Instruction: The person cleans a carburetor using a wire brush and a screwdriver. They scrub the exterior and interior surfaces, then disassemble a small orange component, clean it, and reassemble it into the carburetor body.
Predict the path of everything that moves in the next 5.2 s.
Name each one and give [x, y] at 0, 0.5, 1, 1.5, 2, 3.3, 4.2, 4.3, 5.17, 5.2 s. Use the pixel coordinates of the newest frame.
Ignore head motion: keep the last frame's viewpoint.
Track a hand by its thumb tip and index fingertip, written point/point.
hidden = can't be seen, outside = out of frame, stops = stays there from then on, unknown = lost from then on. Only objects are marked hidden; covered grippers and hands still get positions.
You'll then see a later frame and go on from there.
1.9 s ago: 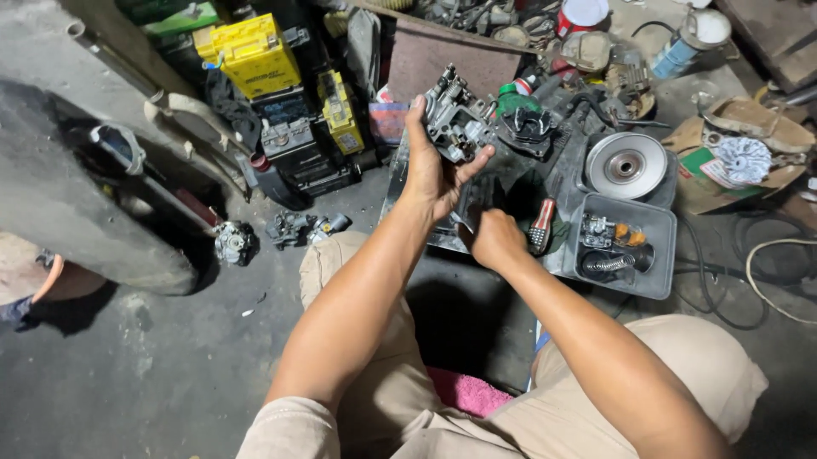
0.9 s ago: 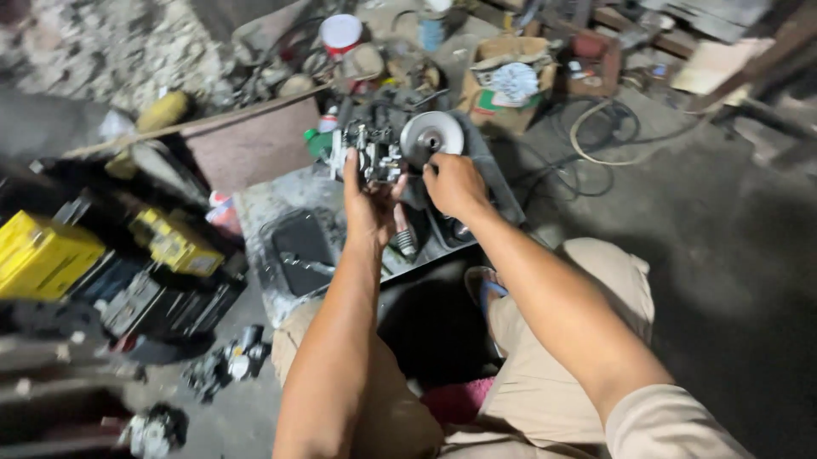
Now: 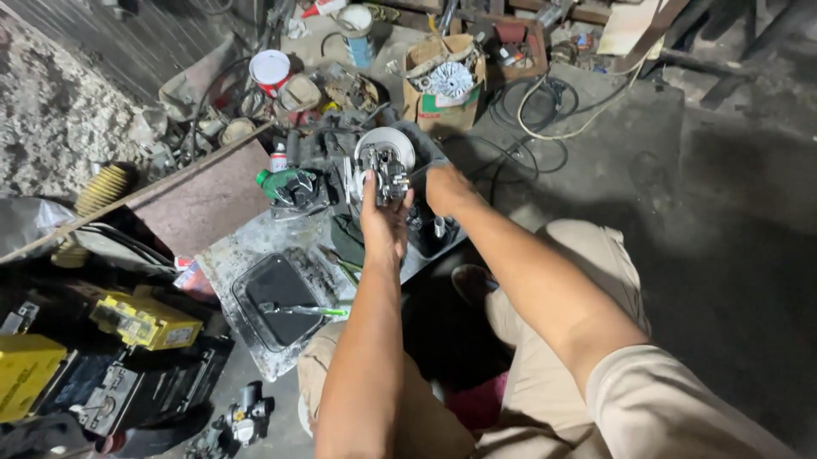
silver metal carburetor body: [380, 177] [372, 178] [347, 187] [345, 190] [338, 186] [337, 184] [348, 180] [349, 182] [336, 180] [336, 180]
orange carburetor float: [433, 195] [431, 193] [429, 190] [416, 169] [402, 174] [394, 161] [382, 169] [384, 171] [378, 167] [378, 166]
left hand: [367, 166]/[375, 169] [334, 173]/[379, 178] [306, 187]/[357, 189] [306, 197]/[365, 192] [303, 198]/[361, 175] [301, 205]/[364, 181] [303, 189]/[366, 174] [304, 190]/[365, 177] [300, 201]/[359, 180] [300, 202]/[358, 181]
right hand: [428, 182]/[430, 177] [434, 199]/[440, 190] [422, 193]/[436, 183] [409, 170]/[419, 157] [395, 173]/[396, 159] [384, 160]/[388, 149] [422, 176]/[435, 177] [432, 190]/[439, 187] stops

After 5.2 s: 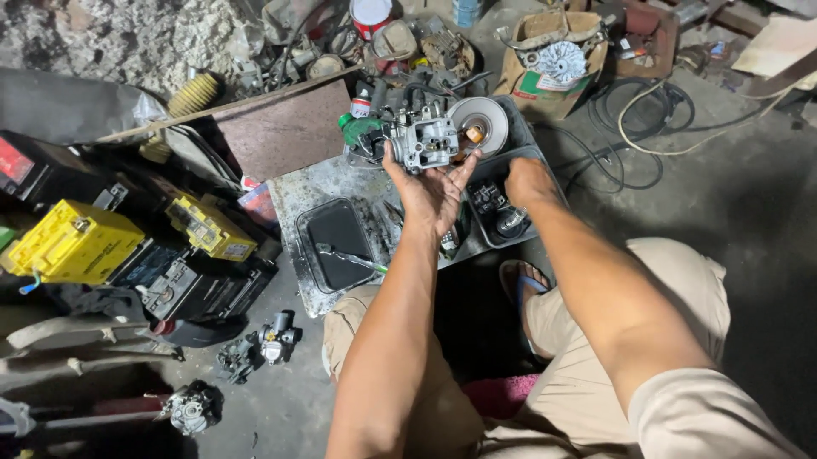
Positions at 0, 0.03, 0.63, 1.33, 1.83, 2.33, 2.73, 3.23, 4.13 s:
silver metal carburetor body: [425, 138] [424, 138] [379, 148] [373, 155] [376, 158] [380, 165] [395, 194] [397, 183] [383, 191]
orange carburetor float: [474, 134] [474, 133] [428, 151] [422, 163] [424, 166] [428, 149] [422, 158] stops
left hand: [386, 150]/[445, 143] [385, 151]/[444, 144] [332, 145]/[397, 144] [321, 143]/[398, 141] [324, 146]/[398, 140] [342, 170]/[415, 176] [364, 197]/[420, 207] [365, 176]/[415, 194] [346, 199]/[409, 202]
right hand: [511, 178]/[515, 174] [512, 176]/[515, 172] [438, 165]/[420, 136] [445, 140]/[436, 136] [420, 144]/[425, 158] [434, 129]/[438, 135] [429, 138]/[434, 142] stops

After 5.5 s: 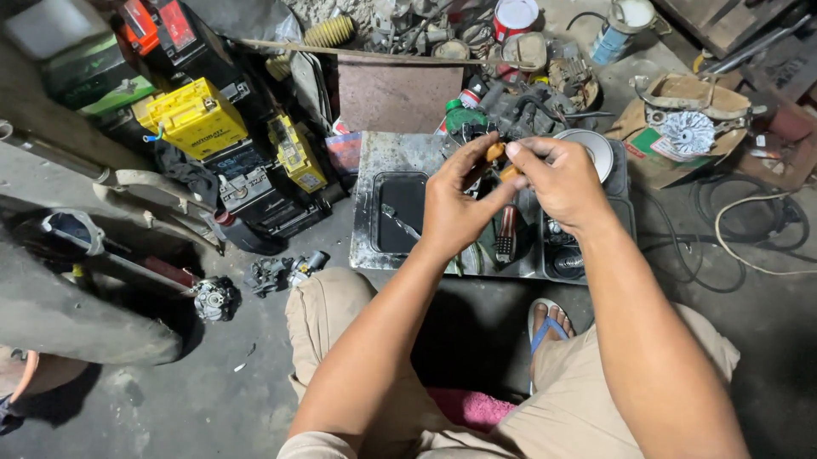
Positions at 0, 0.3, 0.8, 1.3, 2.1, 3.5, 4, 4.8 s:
orange carburetor float: [502, 161] [500, 160] [497, 155] [496, 164] [493, 159] [483, 149] stops
left hand: [522, 182]/[494, 137] [520, 180]/[483, 124] [514, 174]/[486, 128] [507, 177]/[507, 142] [511, 176]/[485, 125] stops
right hand: [507, 146]/[505, 150] [513, 141]/[508, 151] [519, 155]/[517, 125] [515, 155]/[517, 148] [539, 146]/[519, 147] [518, 146]/[524, 136] [513, 144]/[533, 102] [507, 145]/[541, 89]

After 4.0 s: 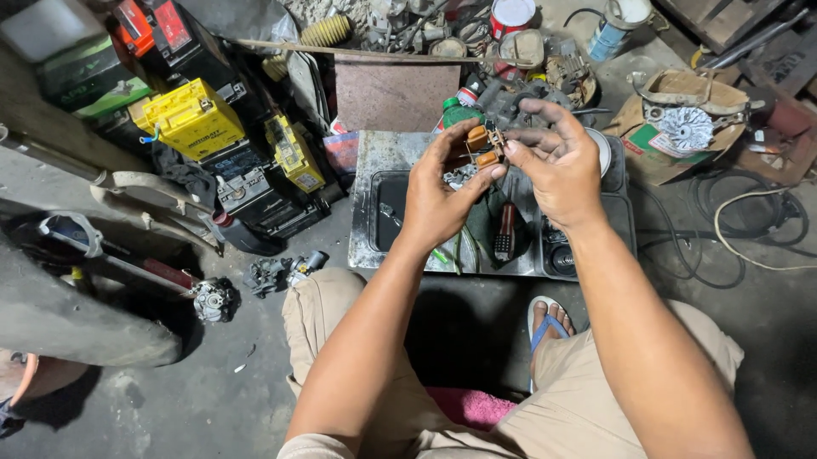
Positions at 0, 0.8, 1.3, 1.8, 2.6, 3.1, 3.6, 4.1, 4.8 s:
right hand: [510, 141]/[530, 100] [504, 143]/[538, 87] [504, 150]/[536, 98] [506, 147]/[540, 94] [505, 142]/[533, 93] [511, 140]/[526, 105] [510, 141]/[520, 113] [509, 143]/[517, 121] [505, 146]/[514, 115]

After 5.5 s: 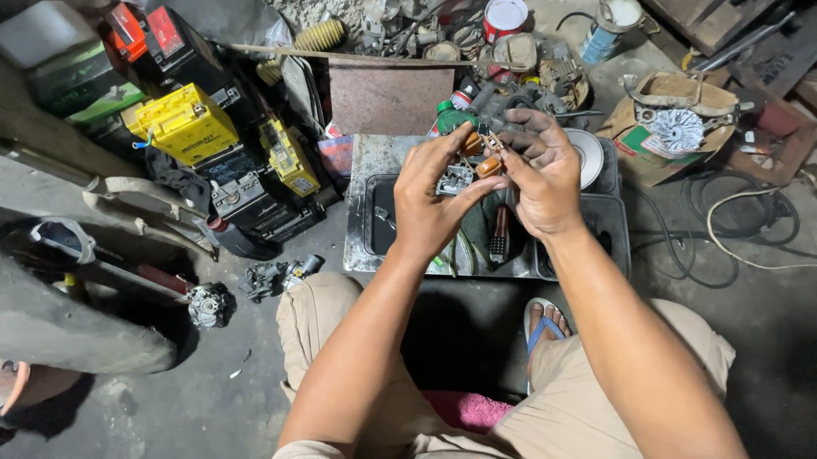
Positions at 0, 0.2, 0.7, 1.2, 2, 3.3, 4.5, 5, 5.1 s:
silver metal carburetor body: [454, 180] [454, 180] [454, 180] [459, 185] [456, 180] [454, 158] stops
orange carburetor float: [483, 154] [482, 154] [477, 150] [445, 151] [452, 158] [442, 147] stops
left hand: [505, 179]/[466, 122] [504, 181]/[468, 121] [505, 177]/[468, 121] [466, 169]/[436, 128] [464, 181]/[449, 135] [458, 177]/[437, 119] [456, 180]/[442, 128] stops
right hand: [502, 145]/[518, 112] [503, 145]/[521, 109] [498, 146]/[523, 98] [462, 206]/[475, 163] [447, 201]/[463, 168] [468, 180]/[469, 145] [460, 180]/[462, 151] [462, 180]/[464, 149] [463, 180]/[467, 146]

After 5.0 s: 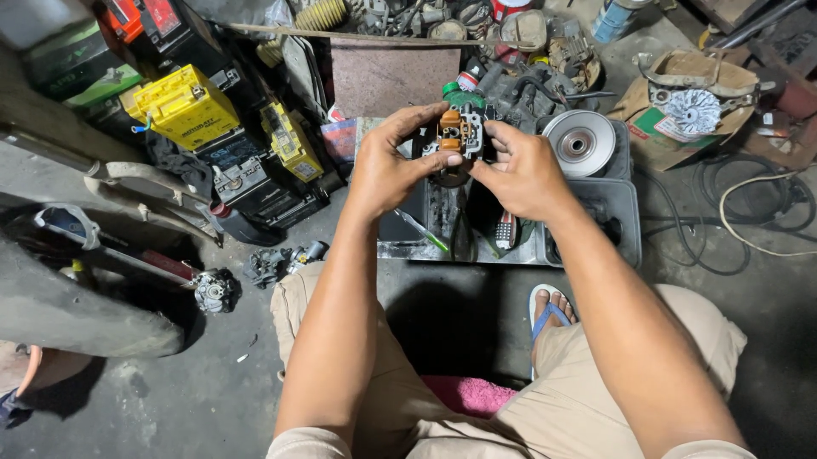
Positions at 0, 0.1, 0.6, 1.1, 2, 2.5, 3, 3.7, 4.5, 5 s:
silver metal carburetor body: [460, 140] [460, 140] [456, 142] [453, 141] [451, 138] [449, 131] [441, 130] [448, 129] [448, 133] [448, 136]
left hand: [462, 161]/[448, 105] [461, 162]/[447, 105] [462, 167]/[447, 108] [460, 166]/[444, 108] [465, 167]/[444, 105] [422, 115]/[383, 102] [455, 135]/[416, 110] [455, 138]/[411, 112] [455, 138]/[419, 113] [446, 135]/[431, 112]
right hand: [468, 162]/[471, 129] [470, 162]/[474, 127] [474, 161]/[480, 119] [467, 155]/[464, 106] [469, 155]/[467, 120] [475, 151]/[476, 113] [482, 144]/[477, 122] [487, 147]/[487, 113] [488, 130]/[487, 103] [484, 137]/[483, 105]

